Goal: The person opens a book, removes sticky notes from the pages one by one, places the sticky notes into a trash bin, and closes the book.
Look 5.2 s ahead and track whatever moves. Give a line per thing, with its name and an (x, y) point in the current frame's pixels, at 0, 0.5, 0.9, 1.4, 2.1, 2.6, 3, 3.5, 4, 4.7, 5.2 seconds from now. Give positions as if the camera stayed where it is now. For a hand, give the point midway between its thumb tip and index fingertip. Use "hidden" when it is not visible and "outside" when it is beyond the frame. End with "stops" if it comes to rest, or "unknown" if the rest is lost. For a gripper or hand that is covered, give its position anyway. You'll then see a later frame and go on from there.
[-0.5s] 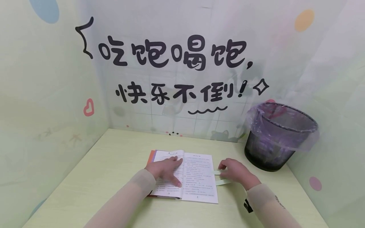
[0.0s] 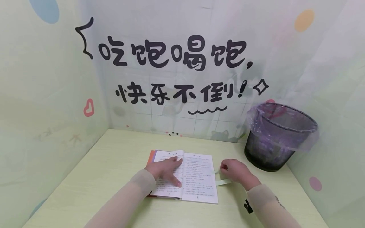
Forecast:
pale green sticky note strip: (218, 172) (218, 168) (224, 164) (241, 132) (278, 119) hidden hidden hidden hidden hidden hidden
right hand: (217, 170) (219, 168) (223, 164) (238, 135) (281, 115) (258, 121) (229, 144) (213, 171) (211, 175) (207, 162) (197, 170)

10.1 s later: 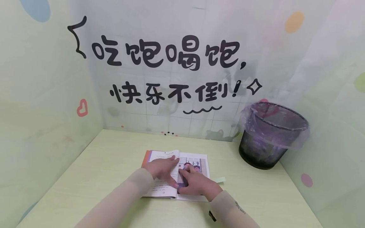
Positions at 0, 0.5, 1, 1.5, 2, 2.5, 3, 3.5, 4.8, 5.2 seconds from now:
right hand: (173, 179) (176, 178) (200, 168) (204, 177) (200, 168) (202, 168) (200, 164) (197, 160) (170, 167) (165, 169)

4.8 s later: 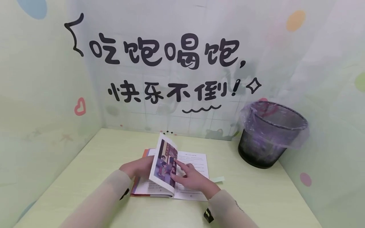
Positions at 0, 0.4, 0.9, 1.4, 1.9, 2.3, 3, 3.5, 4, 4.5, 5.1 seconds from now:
left hand: (159, 166) (140, 153) (169, 164) (170, 170) (173, 168) stops
right hand: (169, 167) (164, 169) (162, 170) (163, 170) (166, 171) (169, 173) (170, 175) (195, 161) (203, 176) (197, 161) (196, 163)

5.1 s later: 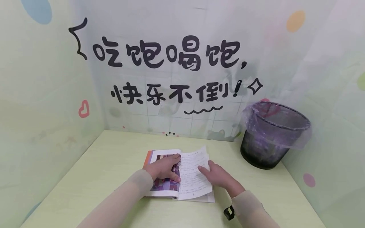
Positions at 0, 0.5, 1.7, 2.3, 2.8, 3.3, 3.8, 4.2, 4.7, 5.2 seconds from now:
right hand: (198, 163) (197, 155) (170, 170) (165, 171) (164, 171) (165, 171) (171, 174) (171, 177) (172, 177) (190, 171)

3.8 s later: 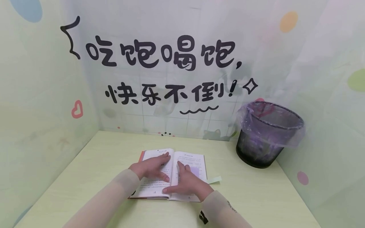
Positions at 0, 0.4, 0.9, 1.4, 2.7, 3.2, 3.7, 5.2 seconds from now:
purple square sticky note: (194, 172) (194, 172) (194, 172) (194, 172) (190, 175) (190, 175) (190, 174) (271, 109)
left hand: (166, 168) (166, 168) (172, 173) stops
right hand: (166, 174) (167, 177) (168, 177) (186, 171) (192, 171) (192, 170) (193, 170) (275, 110)

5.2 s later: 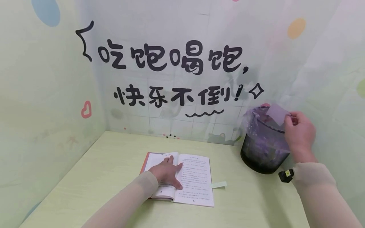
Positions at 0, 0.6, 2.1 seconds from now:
right hand: (281, 115) (272, 121) (214, 186)

